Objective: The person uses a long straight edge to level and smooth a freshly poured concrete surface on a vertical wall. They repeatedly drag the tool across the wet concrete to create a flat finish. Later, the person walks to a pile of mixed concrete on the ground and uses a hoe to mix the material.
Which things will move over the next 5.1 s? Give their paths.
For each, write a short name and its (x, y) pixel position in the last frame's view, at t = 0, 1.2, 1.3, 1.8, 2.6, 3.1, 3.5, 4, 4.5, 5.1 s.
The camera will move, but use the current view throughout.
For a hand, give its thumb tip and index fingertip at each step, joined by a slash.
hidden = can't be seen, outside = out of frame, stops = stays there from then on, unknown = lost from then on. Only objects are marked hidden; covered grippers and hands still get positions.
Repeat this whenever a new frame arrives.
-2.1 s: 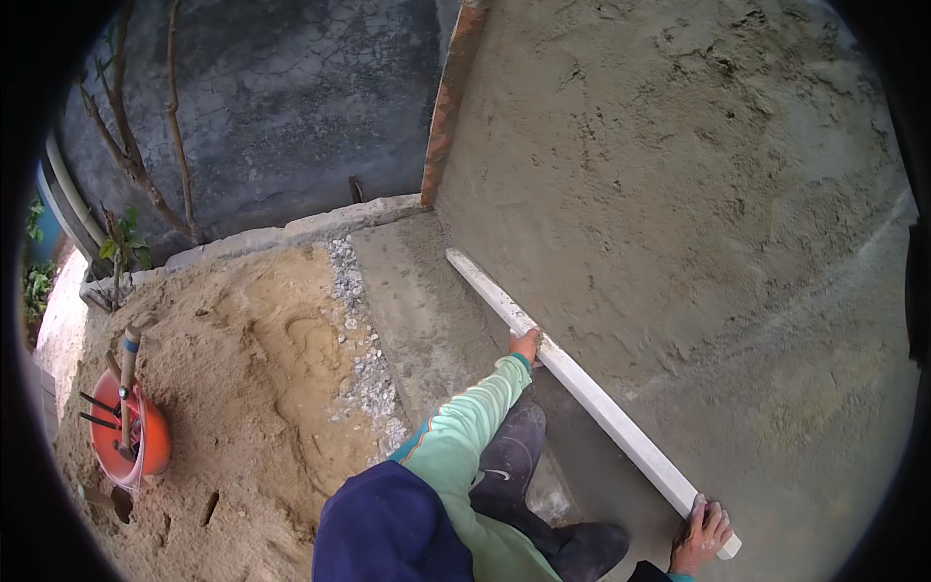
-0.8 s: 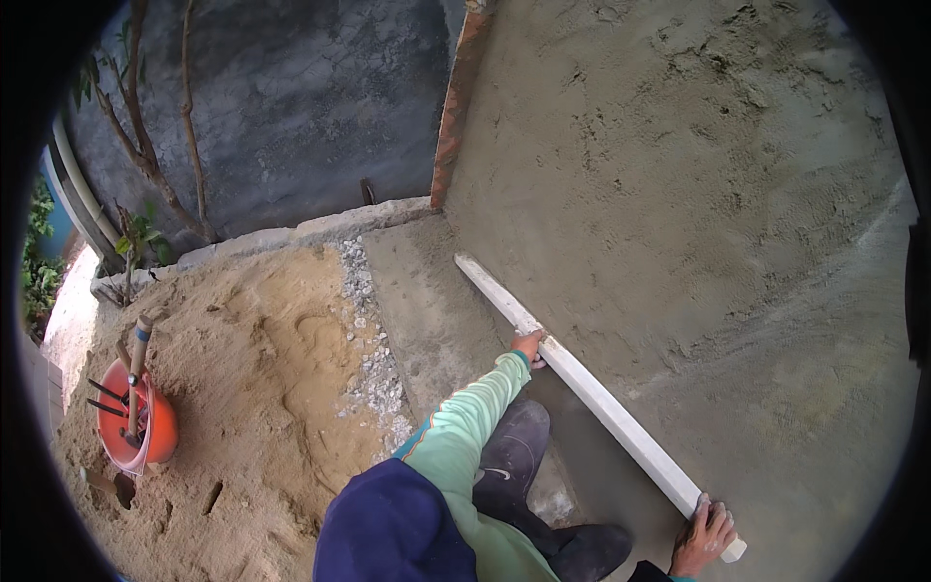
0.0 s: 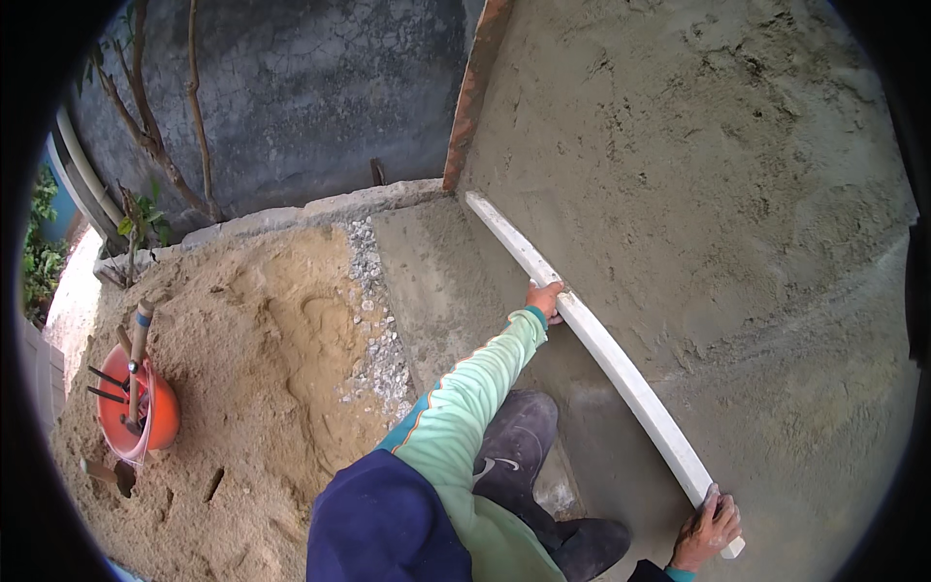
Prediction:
long white straight edge: (594, 336) (663, 290) (639, 333) (768, 238) (714, 341) (592, 358) (543, 385) (698, 502) (899, 391) hidden
left hand: (560, 282)/(549, 283) (623, 228)/(608, 232) (600, 277)/(590, 279) (743, 161)/(694, 150) (697, 286)/(657, 263) (566, 328)/(533, 304) (508, 363)/(466, 345) (530, 370)/(534, 382) (892, 300)/(862, 305) unknown
right hand: (706, 510)/(720, 487) (770, 518)/(788, 499) (753, 530)/(769, 512) (815, 535)/(836, 522) (764, 573)/(785, 563) (706, 562)/(721, 545) (667, 539)/(668, 513) unknown

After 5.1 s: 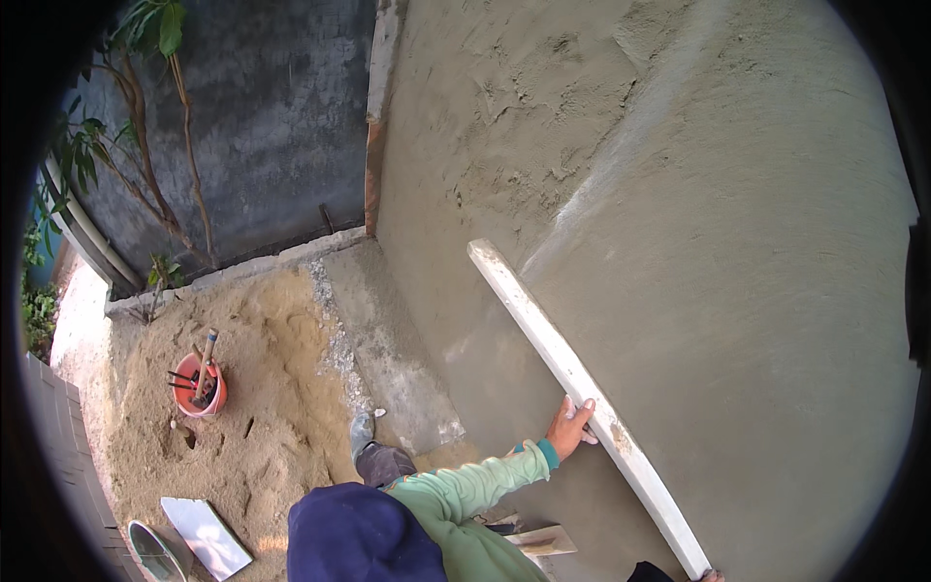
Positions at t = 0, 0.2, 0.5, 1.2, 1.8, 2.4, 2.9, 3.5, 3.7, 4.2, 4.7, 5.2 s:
long white straight edge: (599, 410) (641, 367) (700, 306) (718, 267) (623, 357) (620, 364) (621, 293) (602, 356) (617, 362) (652, 179) (597, 265) (607, 343)
left hand: (593, 400)/(590, 402) (656, 381)/(643, 383) (720, 306)/(690, 311) (709, 207)/(684, 222) (620, 341)/(608, 349) (630, 374)/(616, 381) (605, 248)/(600, 264) (596, 340)/(590, 345) (626, 369)/(614, 362) (606, 97)/(603, 126) (577, 224)/(572, 242) (602, 330)/(597, 331)
right hand: (703, 576)/(710, 571) (715, 579)/(724, 576) (740, 564)/(757, 564) (762, 542)/(779, 534) (735, 565)/(750, 545) (736, 564)/(752, 557) (744, 523)/(760, 509) (715, 560)/(725, 544) (717, 567)/(736, 548) (755, 476)/(782, 448) (707, 515)/(718, 501) (710, 543)/(727, 526)

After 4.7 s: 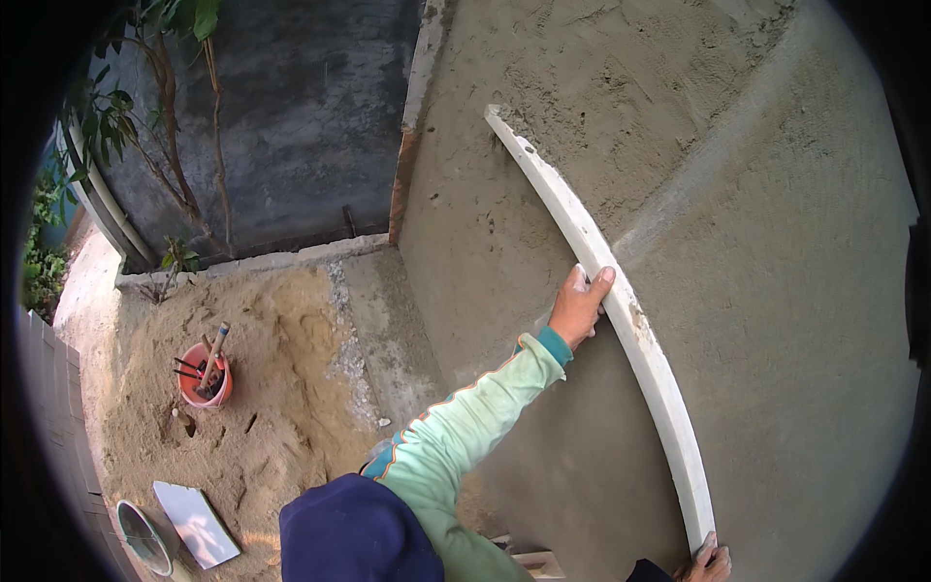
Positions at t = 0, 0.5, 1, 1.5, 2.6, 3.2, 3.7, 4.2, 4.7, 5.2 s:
long white straight edge: (626, 313) (624, 387) (595, 213) (565, 434) (592, 376) (594, 350) (591, 201) (563, 408) (649, 372) (643, 405)
left hand: (612, 271)/(603, 286) (622, 376)/(616, 374) (566, 155)/(563, 178) (558, 417)/(556, 425) (590, 364)/(590, 369) (582, 330)/(583, 336) (559, 152)/(561, 172) (555, 393)/(555, 403) (646, 355)/(629, 368) (645, 402)/(632, 403)
right hand: (698, 558)/(711, 546) outside/(716, 568) (701, 488)/(715, 472) outside/(690, 575) (698, 569)/(711, 558) (710, 565)/(721, 546) (733, 470)/(744, 442) (698, 575)/(705, 556) outside/(767, 568) outside

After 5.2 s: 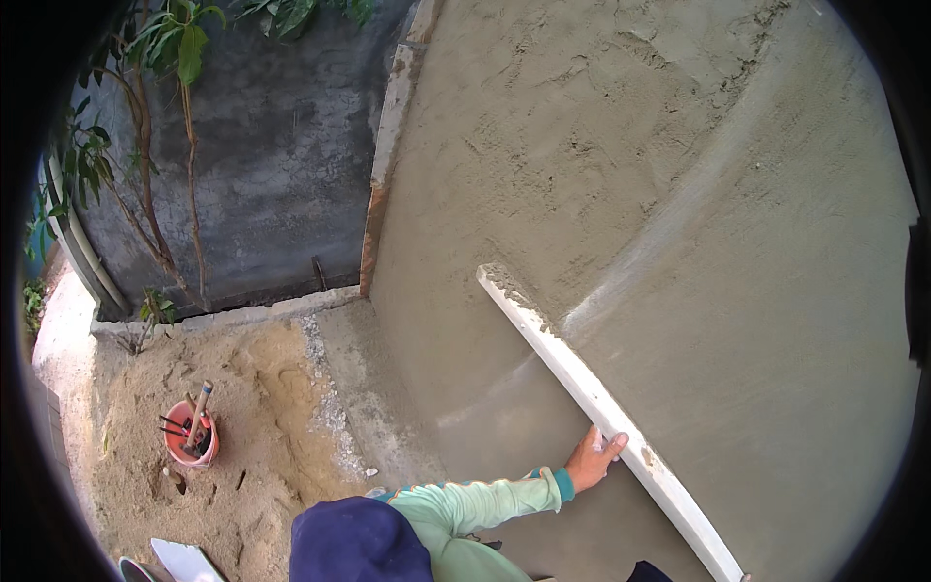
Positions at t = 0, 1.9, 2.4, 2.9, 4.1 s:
long white straight edge: (626, 436) (849, 207) (836, 134) (694, 284) (422, 442)
left hand: (627, 435)/(615, 436) (841, 230)/(852, 174) (815, 135)/(800, 60) (690, 285)/(695, 243) (368, 482)/(345, 458)

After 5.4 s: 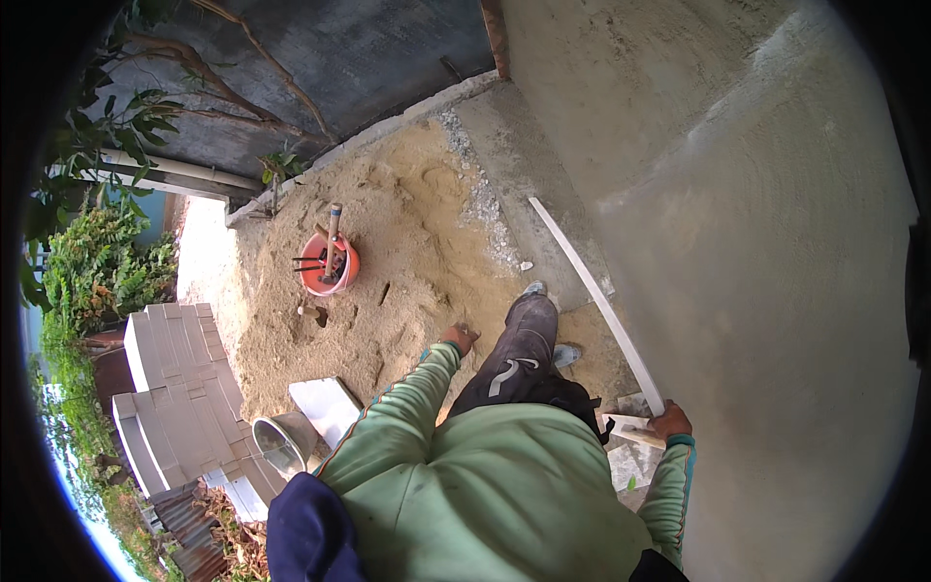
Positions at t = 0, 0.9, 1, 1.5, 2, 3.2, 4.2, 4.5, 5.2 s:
long white straight edge: (596, 295) (616, 295) (622, 309) (679, 338) hidden hidden hidden hidden hidden
left hand: (478, 339)/(466, 326) (578, 328)/(575, 280) (589, 329)/(598, 282) (650, 315)/(670, 286) unknown
right hand: (650, 426)/(664, 409) (685, 403)/(698, 388) (688, 421)/(705, 406) (742, 540)/(771, 513) unknown

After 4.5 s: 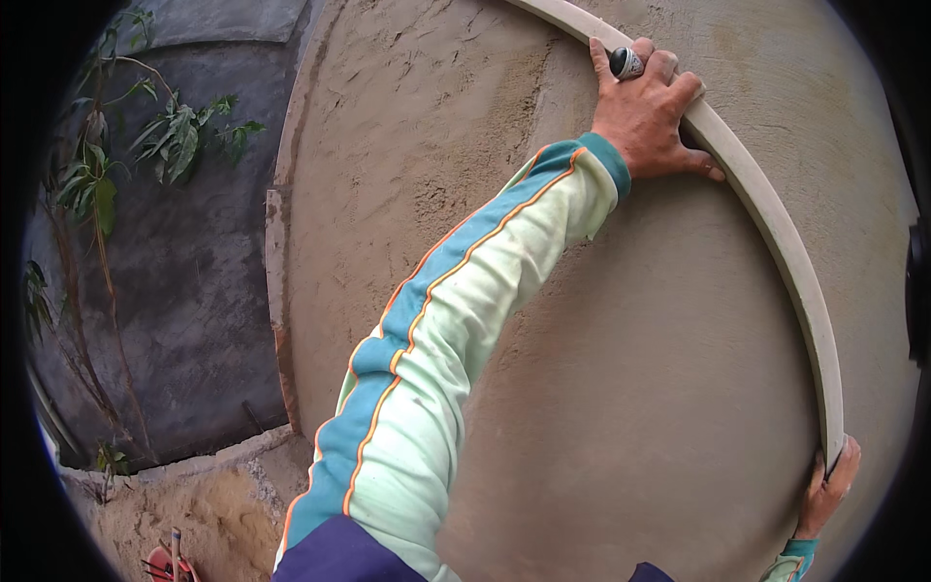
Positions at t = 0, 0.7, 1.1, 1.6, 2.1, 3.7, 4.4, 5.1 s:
long white straight edge: (724, 148) (691, 72) (616, 185) (539, 411) (603, 140) (505, 420) (697, 79) (686, 147)
left hand: (714, 176)/(696, 90) (635, 50)/outside (615, 223)/(587, 137) (554, 436)/(544, 405) (593, 165)/(567, 95) (518, 436)/(505, 416) (665, 94)/(642, 21) (658, 157)/(636, 73)
right hand: (830, 454)/(847, 437) (827, 366)/(844, 343) (794, 463)/(811, 442) (735, 546)/(746, 533) (799, 444)/(817, 421) (699, 559)/(710, 545) (838, 416)/(858, 398) (811, 462)/(831, 440)

